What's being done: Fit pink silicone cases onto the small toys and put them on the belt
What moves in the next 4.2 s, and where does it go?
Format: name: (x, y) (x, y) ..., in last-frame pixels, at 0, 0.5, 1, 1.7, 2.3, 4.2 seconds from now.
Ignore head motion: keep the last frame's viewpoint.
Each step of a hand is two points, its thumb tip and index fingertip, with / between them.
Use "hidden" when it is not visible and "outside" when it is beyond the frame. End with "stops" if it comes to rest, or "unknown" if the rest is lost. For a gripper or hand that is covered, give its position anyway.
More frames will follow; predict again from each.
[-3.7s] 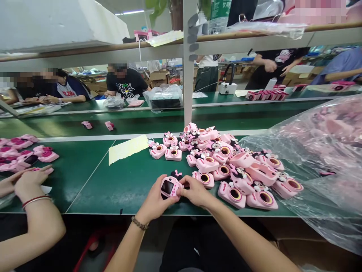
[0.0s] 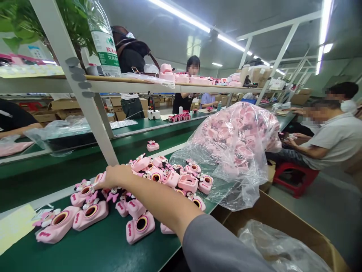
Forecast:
pink silicone mouse case: (101, 181) (88, 217) outside outside outside outside
right hand: (97, 181)/(107, 175) (70, 228)/(98, 206) (106, 263)/outside outside outside (16, 207)/outside

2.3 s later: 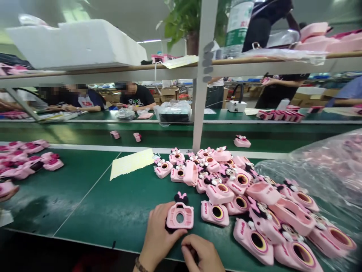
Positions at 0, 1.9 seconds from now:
pink toy camera: (137, 137) (147, 133)
left hand: (184, 229)/(176, 205) (127, 221)/(126, 211)
right hand: (184, 251)/(181, 254) (155, 145)/(149, 132)

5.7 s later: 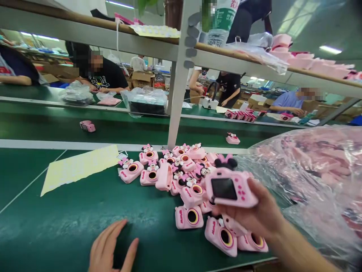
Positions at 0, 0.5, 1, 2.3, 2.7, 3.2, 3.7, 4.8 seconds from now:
pink silicone mouse case: (229, 184) (194, 134) (207, 140) stops
pink silicone mouse case: (164, 176) (164, 176) (162, 177) (162, 228) (160, 232) (147, 240) hidden (141, 234)
pink toy camera: (87, 126) (87, 126) (87, 126) (87, 126) (87, 126) (87, 126) (101, 128) (168, 264)
right hand: (244, 175)/(216, 172) (188, 137)/(194, 136) (163, 184)/(158, 158) outside outside (141, 165)/(134, 153) (112, 135)/(104, 121) outside/(155, 240)

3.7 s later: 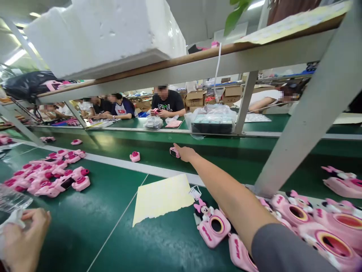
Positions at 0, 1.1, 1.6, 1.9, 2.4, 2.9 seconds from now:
left hand: (99, 238)/(101, 204) outside unknown

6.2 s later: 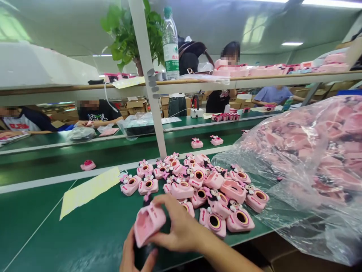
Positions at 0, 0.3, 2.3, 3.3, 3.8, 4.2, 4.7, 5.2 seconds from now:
pink silicone mouse case: (149, 223) (147, 240) (150, 232) (130, 226) (123, 224) (134, 225) (153, 227) (152, 226)
pink toy camera: (88, 165) (88, 165) (88, 165) (98, 163) (103, 161) (106, 154) (146, 234) (146, 239)
left hand: (147, 245)/(137, 226) (144, 252)/(138, 231) (153, 237)/(144, 218) unknown
right hand: (156, 234)/(155, 200) (160, 257)/(153, 225) (165, 250)/(159, 225) (111, 166)/(100, 162) (101, 168)/(103, 165) (107, 161)/(105, 153) (166, 215)/(165, 222) (157, 230)/(156, 217)

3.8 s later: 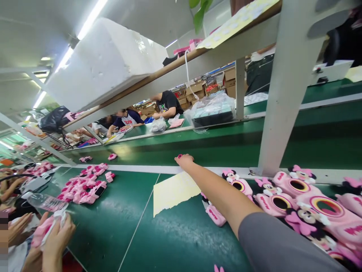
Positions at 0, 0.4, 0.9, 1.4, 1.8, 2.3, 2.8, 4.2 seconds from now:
pink silicone mouse case: (219, 269) outside outside outside outside outside outside hidden
pink toy camera: (179, 158) (189, 162) hidden hidden hidden hidden hidden hidden
right hand: (178, 165)/(178, 160) (190, 171)/(185, 157) unknown

